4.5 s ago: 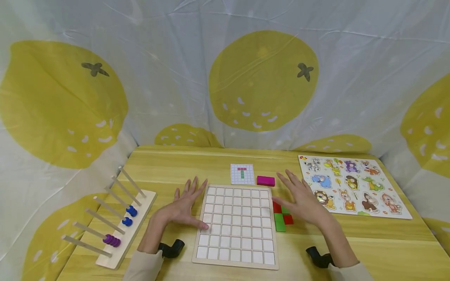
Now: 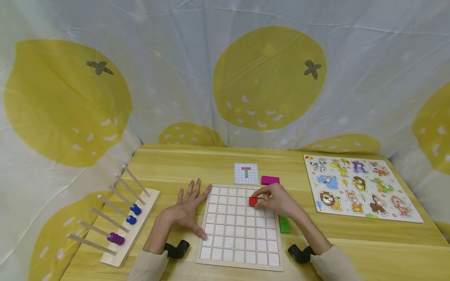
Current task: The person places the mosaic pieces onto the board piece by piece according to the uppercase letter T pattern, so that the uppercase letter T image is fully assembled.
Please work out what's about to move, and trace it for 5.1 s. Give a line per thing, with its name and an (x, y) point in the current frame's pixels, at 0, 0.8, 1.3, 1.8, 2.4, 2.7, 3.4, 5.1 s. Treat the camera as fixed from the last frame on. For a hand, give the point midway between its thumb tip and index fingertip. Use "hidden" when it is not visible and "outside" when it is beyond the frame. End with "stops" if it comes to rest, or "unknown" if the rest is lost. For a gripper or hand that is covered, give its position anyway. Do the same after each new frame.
right hand: (249, 203) (248, 203) (246, 204) (251, 203) (275, 204) (277, 202) (277, 201) (282, 197)

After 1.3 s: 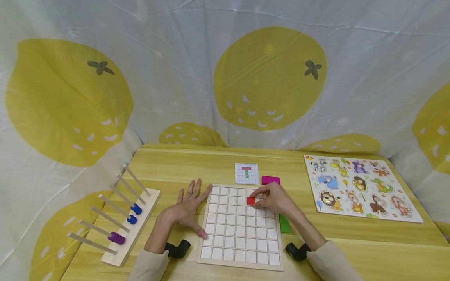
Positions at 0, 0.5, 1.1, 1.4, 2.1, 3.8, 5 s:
right hand: (247, 204) (251, 203) (275, 204) (278, 201) (277, 201) (283, 197) (284, 197)

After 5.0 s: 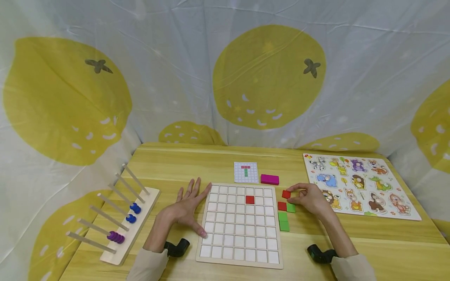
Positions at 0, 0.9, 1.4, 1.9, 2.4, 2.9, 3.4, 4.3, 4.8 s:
red square tile: (286, 194) (244, 197) stops
right hand: (283, 196) (240, 200) (238, 201) (237, 202) (251, 199) (276, 202) (278, 205) stops

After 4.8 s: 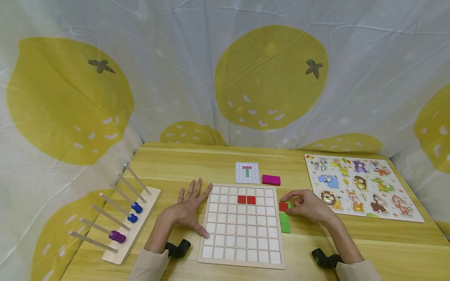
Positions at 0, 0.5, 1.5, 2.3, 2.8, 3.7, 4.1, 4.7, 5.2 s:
red square tile: (283, 206) (283, 206) (258, 202) (233, 198) stops
right hand: (279, 209) (280, 209) (255, 204) (229, 201) (229, 201) (235, 200) (264, 200) (285, 207) (287, 209)

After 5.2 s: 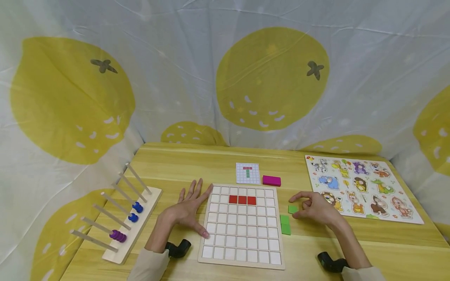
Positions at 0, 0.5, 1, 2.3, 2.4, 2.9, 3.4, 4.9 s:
green square tile: (293, 208) (293, 209) (292, 208) (243, 207) stops
right hand: (287, 210) (288, 212) (288, 212) (240, 210) (239, 211) (239, 213) (239, 212) (281, 215)

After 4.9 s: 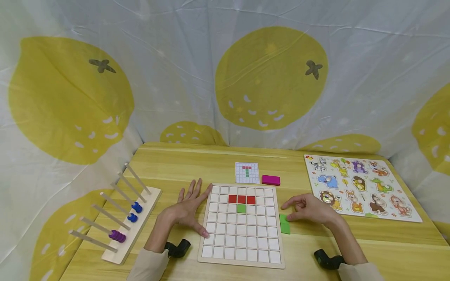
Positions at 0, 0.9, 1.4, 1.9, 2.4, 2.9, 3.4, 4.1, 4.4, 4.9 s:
green square tile: (283, 219) (283, 218) (284, 217) (286, 214) (288, 212) (288, 212) (288, 212) (288, 207) (282, 203) (250, 214)
right hand: (280, 214) (281, 217) (281, 217) (283, 213) (285, 211) (286, 215) (287, 214) (286, 210) (279, 206) (247, 218)

